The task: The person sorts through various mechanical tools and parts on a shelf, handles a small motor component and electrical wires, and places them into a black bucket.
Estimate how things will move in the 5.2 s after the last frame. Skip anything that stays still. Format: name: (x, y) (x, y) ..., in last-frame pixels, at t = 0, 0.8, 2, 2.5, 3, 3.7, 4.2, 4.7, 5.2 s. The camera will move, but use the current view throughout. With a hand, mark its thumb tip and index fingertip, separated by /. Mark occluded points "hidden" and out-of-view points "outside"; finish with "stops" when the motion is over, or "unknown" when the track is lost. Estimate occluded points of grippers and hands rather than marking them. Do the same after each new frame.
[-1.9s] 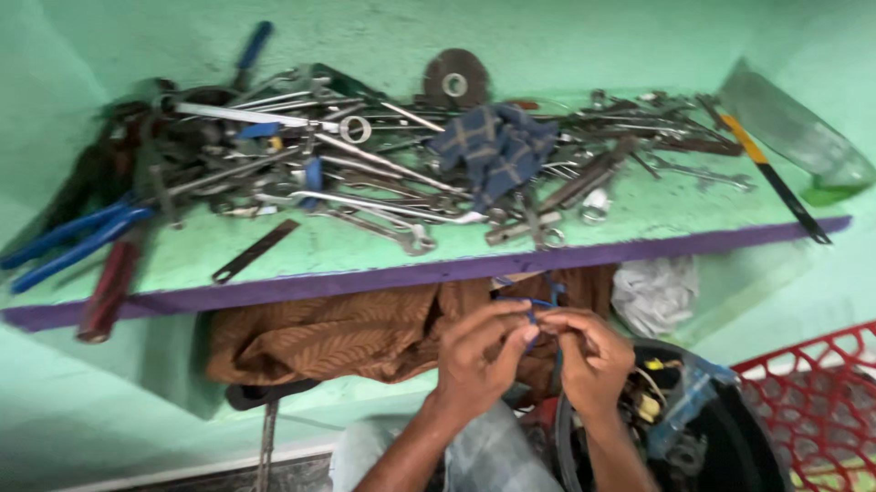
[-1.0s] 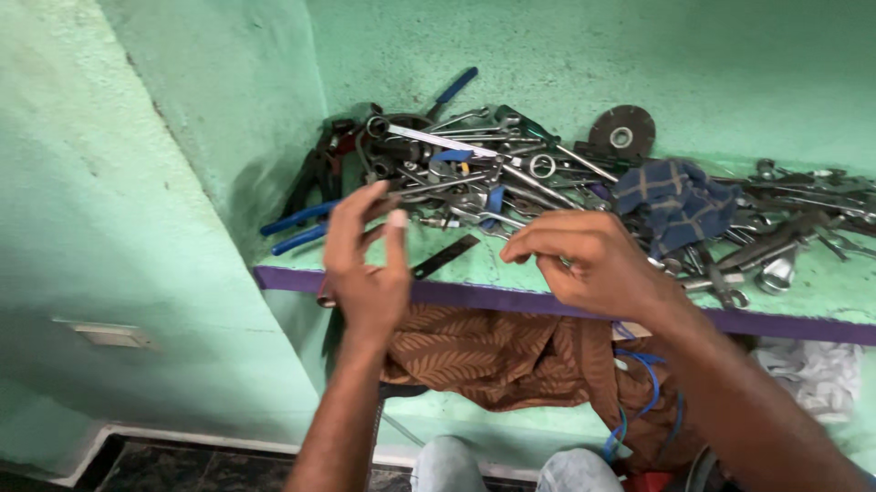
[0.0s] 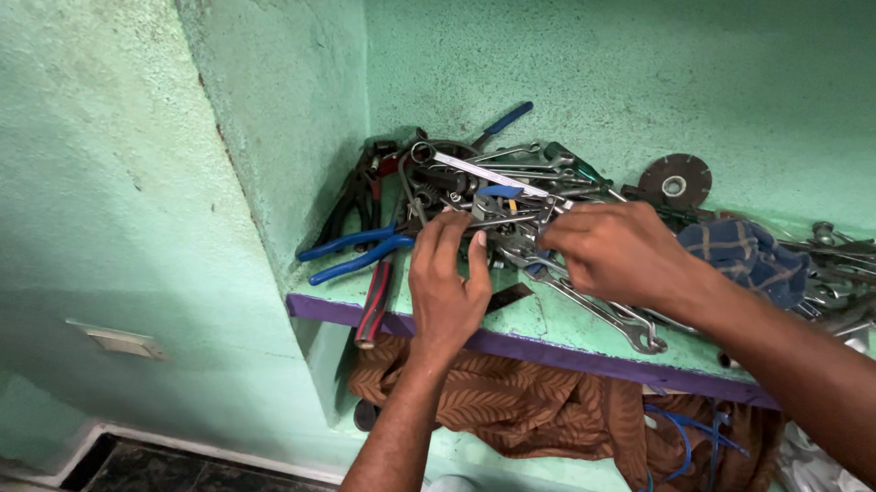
blue checked cloth: (746, 260) (746, 260) (705, 225) (676, 253) (698, 249) stops
round cutting disc: (675, 184) (675, 184) (675, 184) (675, 184) (678, 184) (709, 167) (768, 175) outside outside
short dark saw blade: (504, 297) (480, 291) (466, 283) stops
left hand: (476, 237)/(468, 219) (474, 234)/(472, 227) (685, 245)/(692, 162) (705, 231)/(676, 204) (661, 198)/(662, 165) (682, 177)/(683, 171) (715, 178)/(727, 170) (773, 193)/(770, 179) (803, 433)/(805, 436)
right hand: (577, 252)/(547, 242) (478, 359)/(492, 296) (712, 264)/(695, 214) (734, 197)/(732, 184) (713, 185)/(713, 175) (743, 174)/(738, 166) (778, 184)/(774, 160) outside outside

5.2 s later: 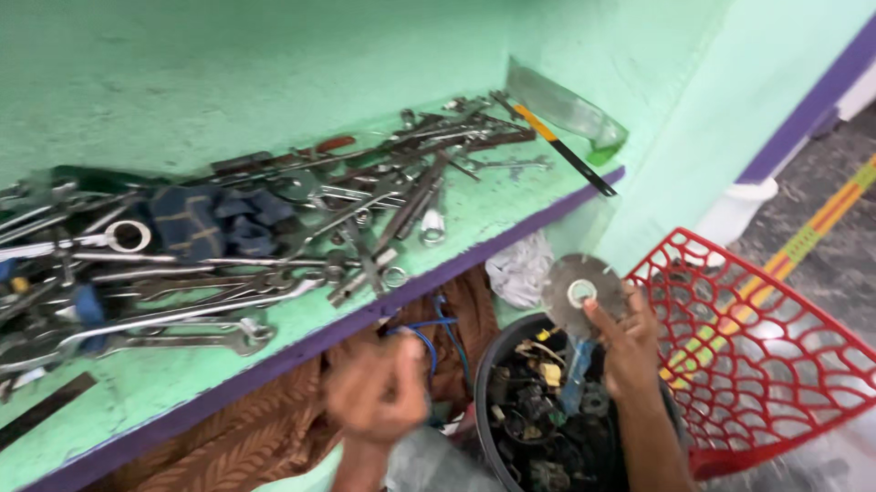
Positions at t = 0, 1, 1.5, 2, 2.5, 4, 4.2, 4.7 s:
blue checked cloth: (216, 221) (216, 221) (216, 221) (216, 221) (216, 221) (227, 126) (294, 84) (362, 134)
round cutting disc: (582, 294) (573, 424) (576, 445) stops
left hand: (407, 333)/(407, 336) (533, 373)/(529, 369) (533, 381)/(529, 375) (527, 363)/(526, 358) (511, 255)/(511, 254) (157, 279)/(180, 283) (102, 297)/(97, 285) (115, 300)/(101, 288)
right hand: (586, 305)/(601, 279) (572, 408)/(561, 406) (577, 391)/(572, 381) (538, 374)/(535, 363) (532, 272)/(529, 258) (271, 144)/(252, 126) (332, 108)/(300, 89) (280, 163)/(254, 151)

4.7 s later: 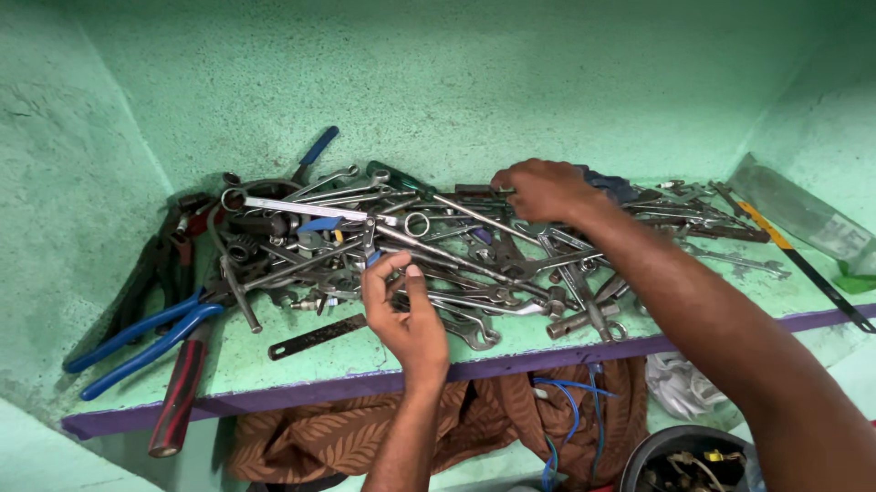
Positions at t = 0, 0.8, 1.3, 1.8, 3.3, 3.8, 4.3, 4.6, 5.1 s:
dark green-handled screwdriver: (479, 195) (462, 192) (465, 191) (448, 136) (729, 403) outside outside outside outside
large green-handled screwdriver: (427, 191) (427, 191) (430, 189) (438, 114) (842, 429) outside outside outside outside
left hand: (411, 270)/(406, 259) (416, 270)/(414, 263) (422, 271)/(421, 264) (429, 272)/(423, 264) (737, 411)/(732, 396) outside outside outside outside
right hand: (518, 201)/(498, 186) (466, 216)/(461, 186) (476, 225)/(458, 193) (468, 163)/(460, 141) (779, 457)/(750, 418) outside outside outside outside/(732, 480)

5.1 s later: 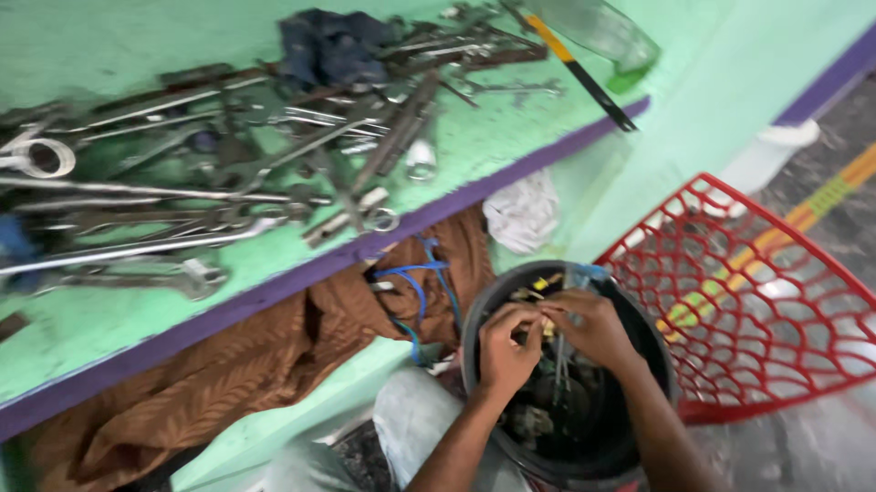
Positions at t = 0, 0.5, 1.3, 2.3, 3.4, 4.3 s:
long round metal file: hidden (310, 84) (411, 65) outside (593, 309) (562, 355)
left hand: (540, 322)/(539, 316) (301, 257)/(288, 257) (208, 211)/(167, 176) (206, 233)/(171, 197) (582, 354)/(577, 342) (554, 356)/(546, 348)
right hand: (547, 317)/(543, 304) (386, 265)/(373, 255) (308, 101)/(294, 88) outside (586, 315)/(592, 303) (559, 344)/(570, 344)

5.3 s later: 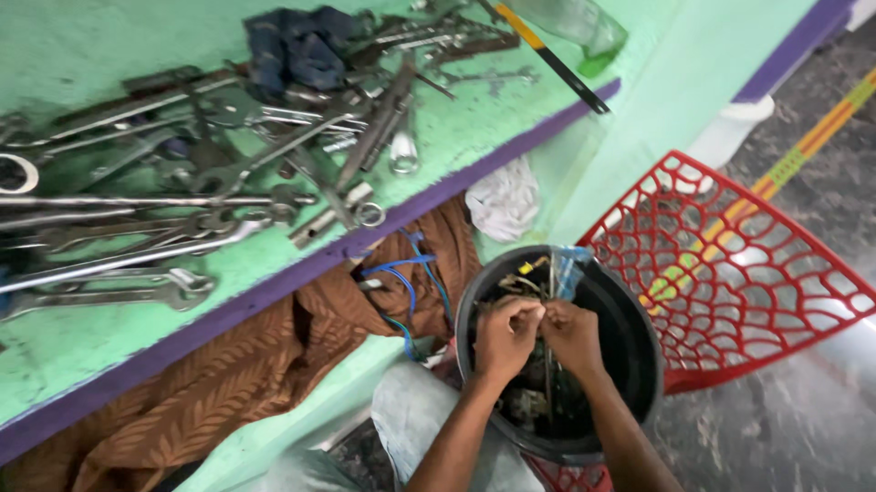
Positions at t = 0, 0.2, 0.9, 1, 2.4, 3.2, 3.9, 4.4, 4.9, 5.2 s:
flat rusty metal file: (376, 123) (376, 123) (378, 136) (377, 133) (537, 273) (510, 356) (511, 374) stops
silver double ring spanner: (404, 120) (404, 120) (404, 120) (404, 120) (404, 120) (404, 120) (404, 120) (404, 120) (400, 94) (413, 97)
dark socket extension bar: (385, 137) (385, 137) (385, 137) (385, 137) (385, 137) (385, 137) (385, 137) (385, 137) (394, 151) (412, 148)
left hand: (538, 309)/(536, 304) (508, 280)/(506, 272) (427, 286)/(421, 279) (435, 285)/(429, 279) (547, 279)/(539, 282) (515, 335)/(500, 326) (517, 297)/(518, 289) (430, 267)/(424, 251) (423, 267)/(418, 253) (456, 245)/(414, 200)
right hand: (540, 314)/(535, 309) (515, 268)/(511, 263) (357, 128)/(390, 148) (357, 126)/(389, 146) (545, 308)/(543, 297) (523, 359)/(519, 351) (526, 322)/(520, 312) (422, 196)/(428, 173) (386, 162)/(395, 139) (411, 152)/(417, 135)

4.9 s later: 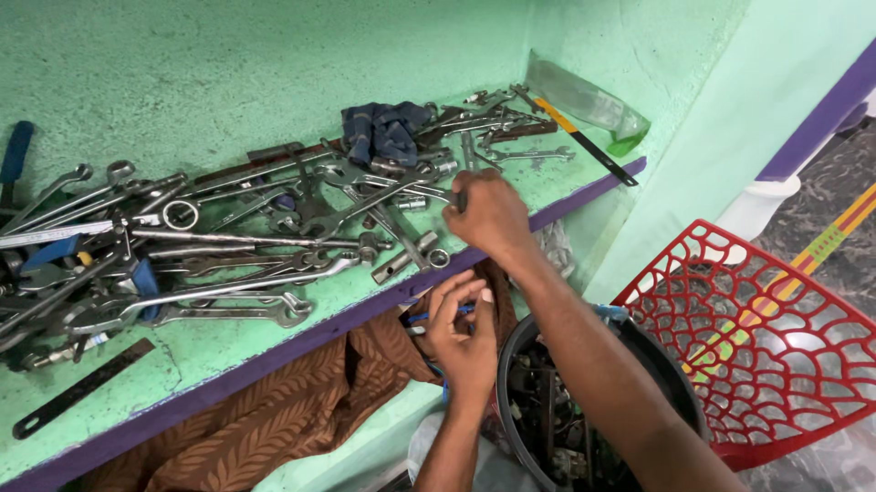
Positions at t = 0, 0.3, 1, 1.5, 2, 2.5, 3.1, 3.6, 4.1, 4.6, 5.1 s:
silver double ring spanner: (469, 157) (480, 160) (510, 149) (539, 96) (556, 209) (572, 327) (536, 378) (552, 371) (564, 364) stops
dark socket extension bar: (460, 201) (474, 198) (563, 125) (662, 79) (626, 298) (590, 360) (553, 383) (558, 388) hidden hidden hidden
left hand: (486, 293)/(481, 282) (512, 277)/(476, 240) (519, 266)/(478, 229) (519, 264)/(478, 228) (573, 271)/(552, 235) (574, 328)/(571, 309) (526, 352)/(518, 335) (544, 369)/(537, 343) (574, 330)/(569, 327) (568, 161)/(569, 144) (560, 169)/(531, 152)
right hand: (454, 209)/(461, 191) (474, 201)/(479, 188) (543, 173)/(535, 151) (605, 119)/(604, 105) (602, 280)/(596, 270) (586, 349)/(597, 309) (553, 378)/(552, 349) (553, 391)/(557, 363) (572, 354)/(570, 344) (583, 174)/(584, 155) (560, 141)/(558, 129)

